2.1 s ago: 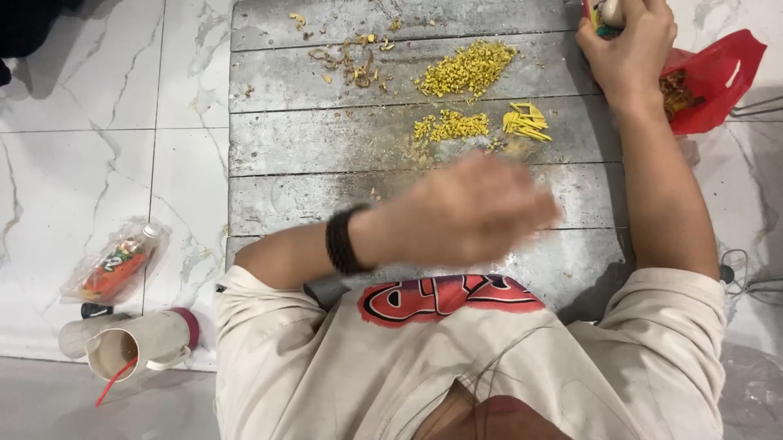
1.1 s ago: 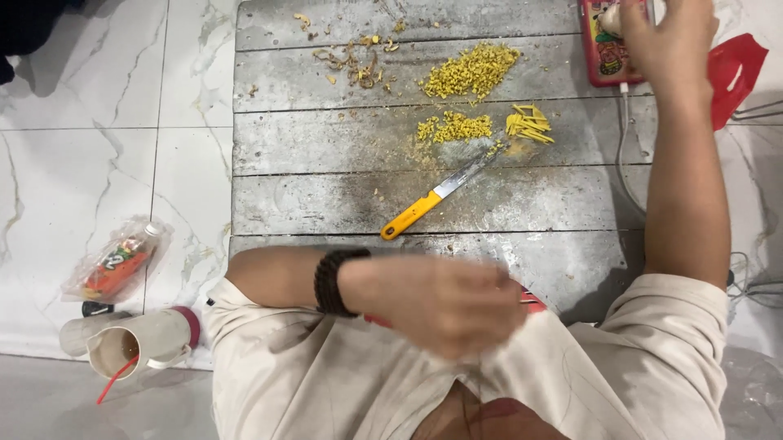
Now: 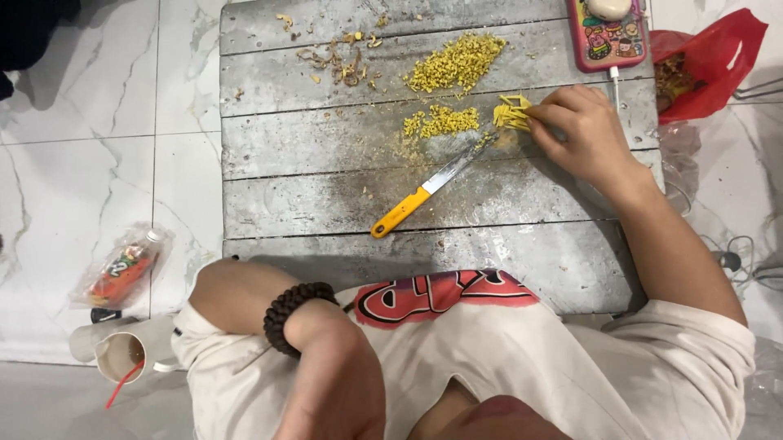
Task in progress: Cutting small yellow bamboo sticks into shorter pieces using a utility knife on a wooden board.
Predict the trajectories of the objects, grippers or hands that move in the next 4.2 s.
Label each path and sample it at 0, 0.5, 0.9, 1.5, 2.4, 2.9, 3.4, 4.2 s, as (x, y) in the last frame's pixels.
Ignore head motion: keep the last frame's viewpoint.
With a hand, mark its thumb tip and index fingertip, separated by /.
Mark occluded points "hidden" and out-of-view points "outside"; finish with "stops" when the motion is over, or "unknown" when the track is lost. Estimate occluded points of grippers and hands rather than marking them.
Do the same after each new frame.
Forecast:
utility knife with yellow handle: (428, 189) (428, 189) (428, 189) (428, 189) (429, 168) (430, 163) (435, 161) (436, 160)
left hand: (407, 345)/(413, 415) (417, 274)/(433, 287) (377, 238)/(382, 225) (440, 287)/(422, 259) (434, 174)/(458, 146) (429, 169)/(455, 142) (430, 167)/(460, 142) (433, 164)/(461, 146)
right hand: (530, 119)/(533, 115) (533, 116)/(534, 113) (531, 120)/(531, 115) (531, 124)/(529, 119) (517, 155)/(513, 141) (512, 149)/(507, 133) (486, 160)/(491, 128) (487, 160)/(493, 134)

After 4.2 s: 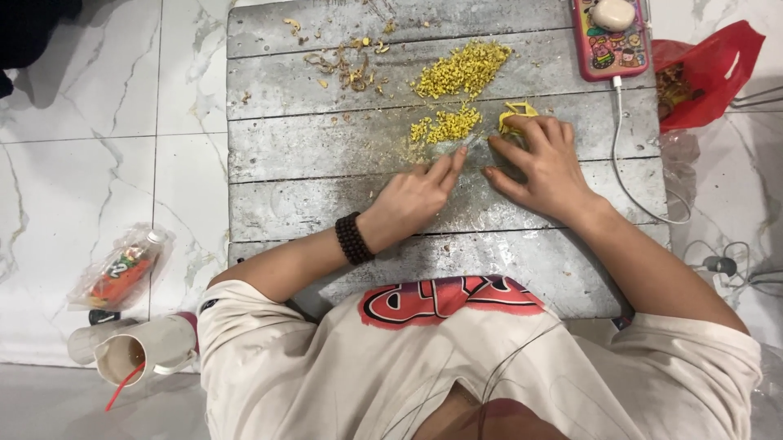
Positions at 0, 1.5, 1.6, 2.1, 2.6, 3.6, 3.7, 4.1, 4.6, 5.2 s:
utility knife with yellow handle: (437, 170) (434, 168) (438, 172) (421, 146) (435, 121) (426, 46) (427, 35) (423, 46) (419, 133) (407, 138)
bunch of thin yellow sticks: (516, 117) (515, 117) (514, 117) (514, 119) (531, 110) (543, 116) (542, 115) (546, 110) (571, 116) (571, 116)
left hand: (434, 174)/(462, 157) (418, 175)/(459, 142) (426, 180)/(467, 154) (408, 153)/(449, 129) (413, 126)/(455, 92) (429, 43)/(460, 13) (442, 33)/(461, 3) (433, 43)/(451, 18) (419, 130)/(432, 120) (399, 142)/(392, 137)
right hand: (486, 171)/(493, 145) (486, 171)/(489, 143) (488, 169)/(490, 145) (513, 144)/(510, 130) (529, 131)/(525, 120) (545, 131)/(540, 125) (544, 131)/(536, 115) (542, 130)/(530, 109) (489, 136)/(491, 124) (478, 136)/(483, 131)

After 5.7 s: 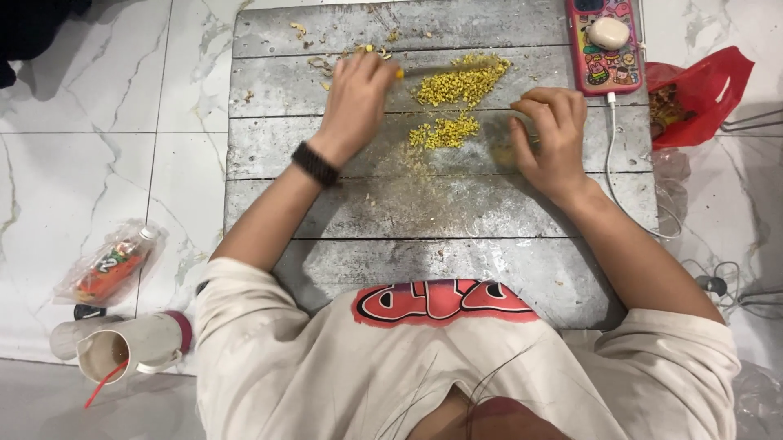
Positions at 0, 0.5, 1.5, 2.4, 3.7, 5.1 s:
utility knife with yellow handle: (406, 72) (422, 77) (416, 128) (425, 115) (479, 34) (425, 115)
large pile of chopped yellow bits: (460, 83) (460, 90) (453, 139) stops
left hand: (395, 77)/(398, 66) (413, 81)/(417, 77) (401, 132)/(407, 120) (413, 109)/(417, 105) (474, 21)/(478, 20) (412, 116)/(422, 100)
right hand: (512, 120)/(513, 107) (521, 119)/(516, 111) (498, 132)/(500, 131) (501, 132)/(503, 134) (546, 79)/(546, 83) (507, 128)/(508, 127)

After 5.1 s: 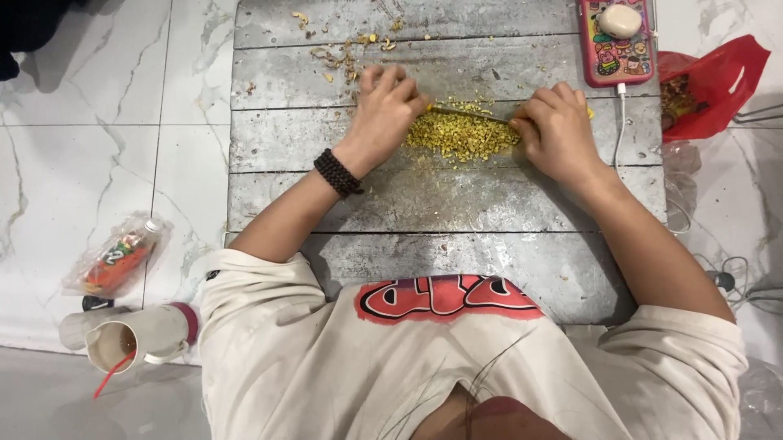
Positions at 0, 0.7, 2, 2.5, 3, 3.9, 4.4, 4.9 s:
left hand: (419, 110)/(429, 93) (421, 115)/(422, 101) (405, 130)/(413, 112) (412, 122)/(416, 105) (417, 109)/(421, 99) (423, 109)/(424, 98) (427, 116)/(432, 102) (422, 105)/(436, 99)
right hand: (515, 121)/(516, 119) (512, 89)/(515, 77) (514, 97)/(517, 66) (514, 102)/(514, 71) (513, 101)/(514, 68) (505, 83)/(510, 47) (494, 68)/(504, 37) (496, 67)/(507, 39)

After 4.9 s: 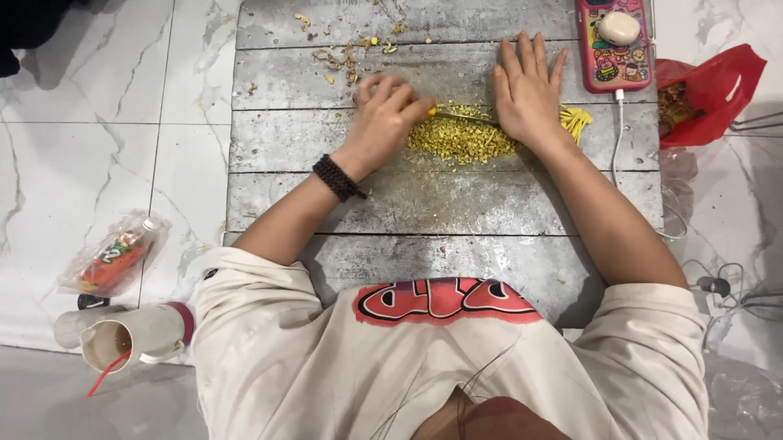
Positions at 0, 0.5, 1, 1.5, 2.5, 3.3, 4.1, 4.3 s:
left hand: (420, 106)/(435, 100) (406, 109)/(411, 105) (413, 105)/(416, 96) (411, 104)/(417, 92) (412, 116)/(418, 107) (408, 130)/(413, 113) (401, 132)/(403, 117) (405, 132)/(405, 118)

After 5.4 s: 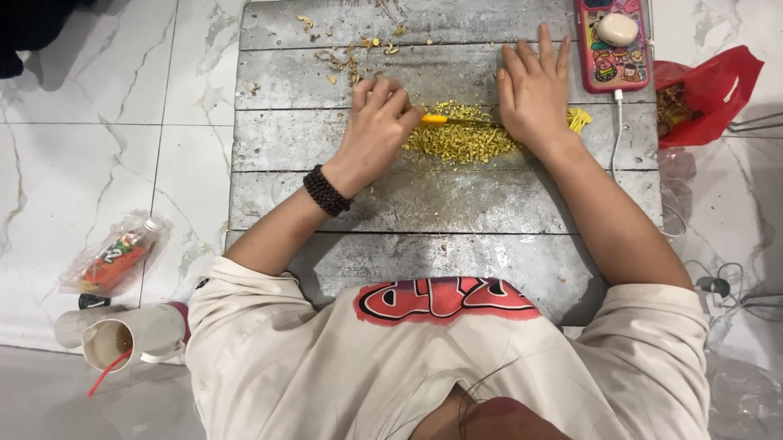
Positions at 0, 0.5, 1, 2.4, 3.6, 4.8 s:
utility knife with yellow handle: (447, 119) (448, 117) (448, 119) (459, 103) (462, 104) (450, 124)
left hand: (417, 120)/(421, 109) (423, 117)/(424, 103) (415, 121)/(420, 108) (433, 100)/(439, 85) (437, 97)/(444, 93) (422, 127)/(419, 116)
right hand: (499, 72)/(507, 46) (501, 72)/(507, 46) (495, 77)/(505, 47) (510, 66)/(512, 53) (515, 73)/(516, 48) (509, 78)/(511, 43)

